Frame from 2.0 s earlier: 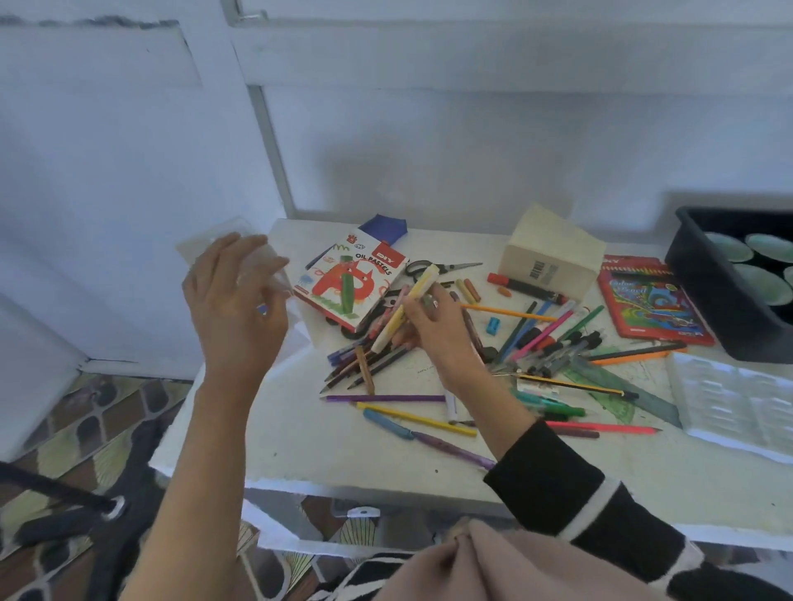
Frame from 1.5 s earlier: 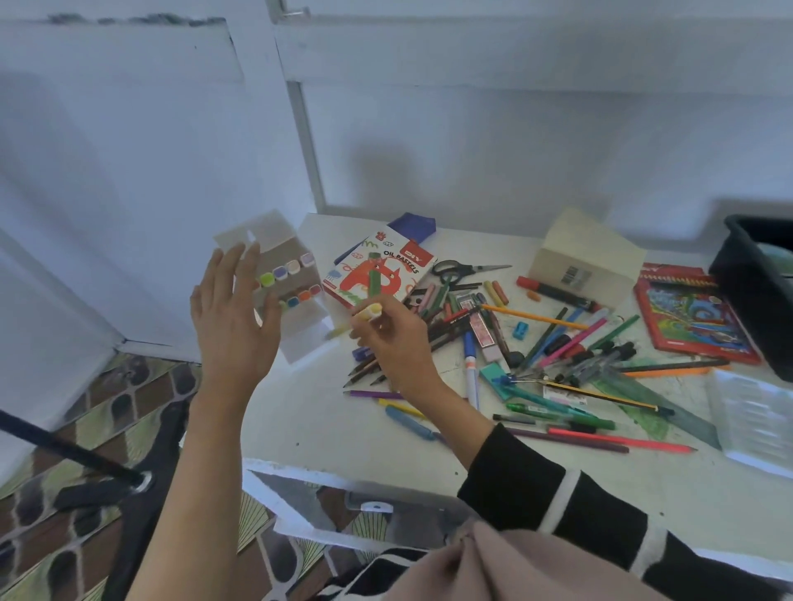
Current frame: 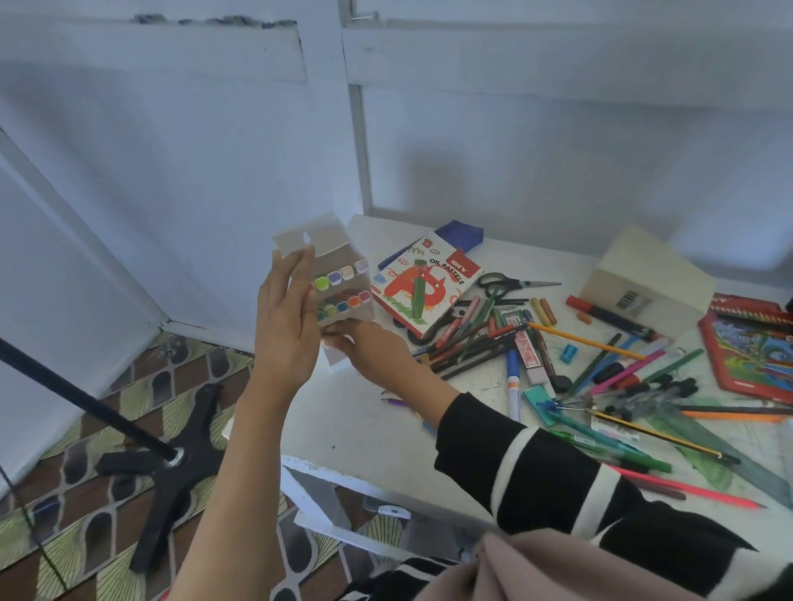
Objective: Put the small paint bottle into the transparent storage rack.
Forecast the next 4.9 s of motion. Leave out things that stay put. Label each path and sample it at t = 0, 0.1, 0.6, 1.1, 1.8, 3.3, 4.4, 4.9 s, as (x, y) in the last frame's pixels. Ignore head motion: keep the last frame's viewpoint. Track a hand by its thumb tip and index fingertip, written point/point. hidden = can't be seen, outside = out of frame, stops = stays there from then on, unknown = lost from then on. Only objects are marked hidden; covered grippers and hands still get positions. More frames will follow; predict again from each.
pale blue highlighter: hidden hidden hidden hidden hidden (513, 304) (358, 326) hidden
lavender highlighter: hidden hidden hidden hidden hidden (536, 322) (377, 332) hidden
left hand: (309, 283)/(310, 246) (309, 283)/(309, 247) (309, 285)/(309, 248) (445, 359)/(463, 342) (447, 372)/(456, 349) (501, 292)/(514, 292) (345, 368)/(346, 342) (345, 359)/(347, 337)
right hand: (330, 333)/(324, 330) (333, 334)/(326, 332) (377, 331)/(367, 320) (508, 316)/(515, 308) (543, 304)/(549, 308) (534, 322)/(543, 323) (371, 336)/(364, 324) (355, 329)/(346, 314)

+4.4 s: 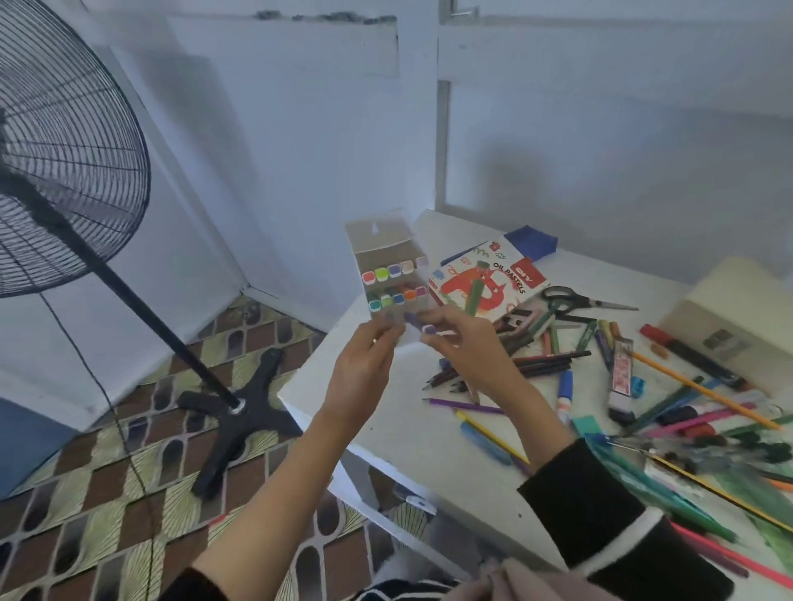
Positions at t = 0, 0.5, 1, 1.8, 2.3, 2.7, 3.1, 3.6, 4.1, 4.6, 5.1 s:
pale blue highlighter: (410, 320) hidden hidden (391, 325) stops
lavender highlighter: (428, 328) hidden hidden (402, 322) stops
teal eraser: (587, 431) (587, 431) (587, 431) (587, 431) (589, 424) (576, 402) (534, 398) (402, 363) (398, 344) (395, 341) hidden
pink and white eraser: hidden hidden hidden hidden hidden (662, 451) (632, 414) (466, 362) hidden hidden hidden
left hand: (392, 357)/(396, 333) (394, 348)/(398, 328) (377, 339)/(390, 303) (583, 452)/(574, 416) (597, 446)/(587, 404) (596, 427)/(572, 388) (558, 423)/(535, 383) (423, 369)/(393, 347) (404, 346)/(384, 323) (393, 368)/(387, 324) (383, 359)/(388, 350)
right hand: (421, 331)/(416, 318) (407, 322)/(401, 306) (401, 321)/(396, 315) (692, 455)/(647, 455) (699, 470)/(630, 449) (687, 476)/(644, 428) (636, 443)/(611, 396) (470, 381)/(454, 345) (421, 337)/(418, 327) (427, 330)/(421, 327) (425, 369)/(435, 361)

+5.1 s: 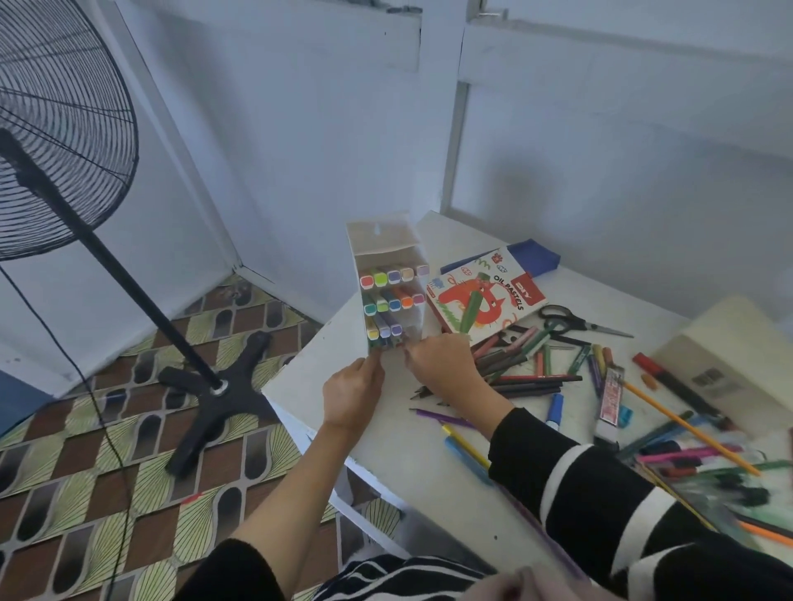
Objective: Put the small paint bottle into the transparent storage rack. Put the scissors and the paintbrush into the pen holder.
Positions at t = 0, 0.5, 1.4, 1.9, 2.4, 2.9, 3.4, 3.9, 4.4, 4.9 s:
cream pen holder: (731, 366) (731, 366) (742, 361) (764, 361) (789, 314) (782, 348) (788, 355) stops
small black scissors: (576, 323) (576, 323) (576, 323) (576, 323) (576, 323) (576, 323) (576, 323) (576, 322) (609, 315) outside
left hand: (373, 364)/(379, 354) (374, 369)/(383, 351) (620, 377)/(635, 355) (752, 361)/(734, 323) (778, 326)/(738, 297) (745, 327)/(758, 311) (581, 340)/(606, 327) (556, 345)/(562, 339) (567, 351)/(557, 346) (568, 342)/(557, 338)
right hand: (415, 377)/(425, 371) (420, 355)/(403, 319) outside outside (766, 381)/(775, 378) (751, 414)/(775, 378) (693, 384)/(683, 382) (618, 331)/(608, 326) (629, 334)/(631, 327) outside

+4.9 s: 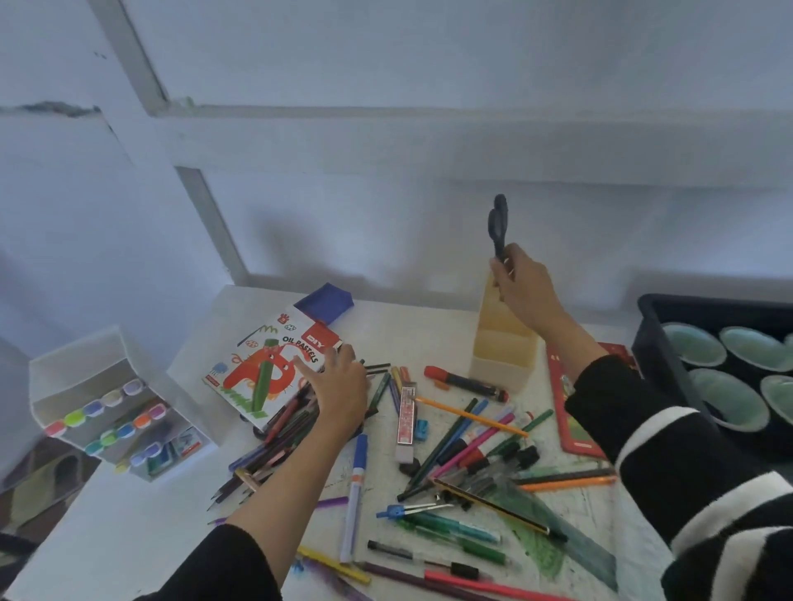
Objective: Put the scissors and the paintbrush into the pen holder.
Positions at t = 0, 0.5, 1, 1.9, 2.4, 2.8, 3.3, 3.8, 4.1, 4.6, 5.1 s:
small black scissors: (499, 242) (498, 284) (505, 286) stops
large black scissors: hidden hidden hidden (360, 334) (437, 318) (564, 233) (517, 279) (536, 293) stops
left hand: (364, 378)/(357, 377) (357, 383)/(354, 384) (355, 387)/(365, 374) (321, 276)/(322, 273) (366, 315)/(371, 311) (404, 368)/(413, 357) (369, 380)/(379, 373) (333, 454)/(345, 448) (340, 484)/(348, 454) (341, 483)/(353, 454) (341, 478)/(353, 449)
right hand: (492, 259)/(492, 262) (501, 295)/(496, 295) (504, 300)/(505, 278) (391, 370)/(391, 341) (474, 293)/(471, 292) (579, 197)/(567, 194) (529, 250)/(520, 247) (532, 438)/(519, 432) (528, 508)/(524, 480) (529, 512)/(524, 487) (532, 505)/(522, 482)

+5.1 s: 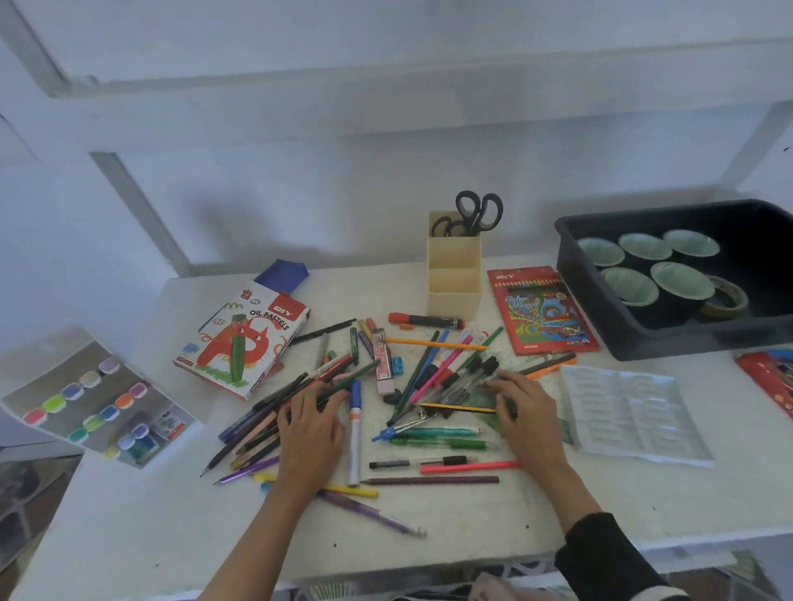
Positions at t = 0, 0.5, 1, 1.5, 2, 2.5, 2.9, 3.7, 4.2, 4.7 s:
left hand: (332, 424)/(338, 396) (329, 405)/(339, 394) (324, 413)/(337, 402) (285, 437)/(295, 417) (285, 441)/(285, 422) (261, 448)/(270, 422) (233, 446)/(238, 420) (295, 341)/(307, 327) (295, 358)/(297, 354) (311, 362)/(307, 352)
right hand: (499, 402)/(489, 385) (488, 363)/(476, 346) (445, 379)/(435, 371) (428, 396)/(420, 392) (423, 393)/(421, 388) (422, 390)/(420, 389) (422, 386)/(416, 385) (375, 326)/(371, 327) (346, 321)/(350, 321) (353, 316)/(350, 318)

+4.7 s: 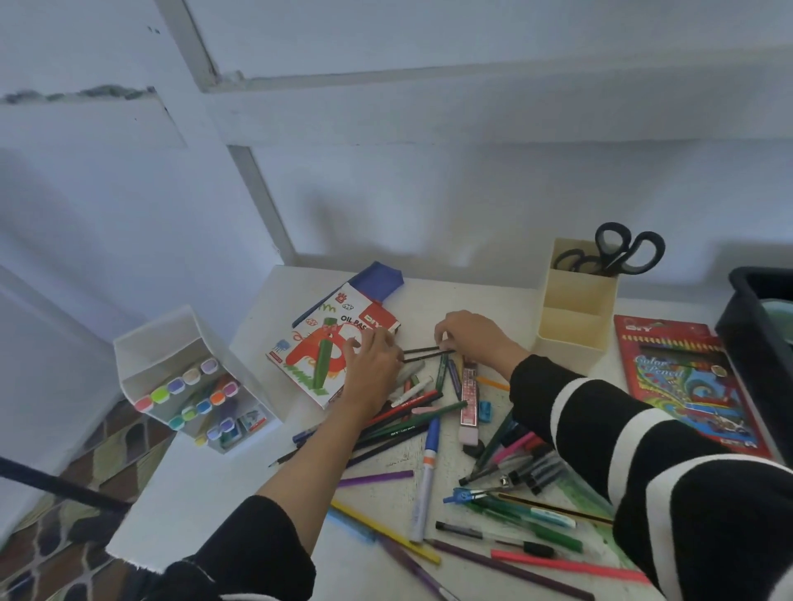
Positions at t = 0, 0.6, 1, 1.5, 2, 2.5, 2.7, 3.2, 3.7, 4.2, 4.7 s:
thin black paintbrush: (424, 349) (445, 324) (503, 238) (660, 161) (625, 179) hidden hidden hidden hidden hidden hidden
thin black paintbrush: (419, 358) (430, 348) (460, 291) (512, 270) (547, 228) (556, 245) stops
left hand: (391, 381)/(389, 370) (411, 350)/(415, 343) (443, 306)/(453, 297) (507, 276)/(523, 262) (548, 225)/(558, 223) (537, 246)/(544, 253) (524, 269)/(536, 274) (481, 399)/(496, 395) (495, 458)/(498, 429) (506, 414)/(511, 410) (523, 432)/(520, 417)
right hand: (443, 340)/(439, 341) (492, 299)/(481, 305) (527, 264)/(530, 267) (630, 209)/(628, 200) (613, 184)/(608, 191) (601, 208)/(607, 183) (651, 230)/(641, 212) (616, 455)/(598, 425) (602, 464)/(588, 437) (582, 448)/(569, 430) (553, 429)/(542, 423)

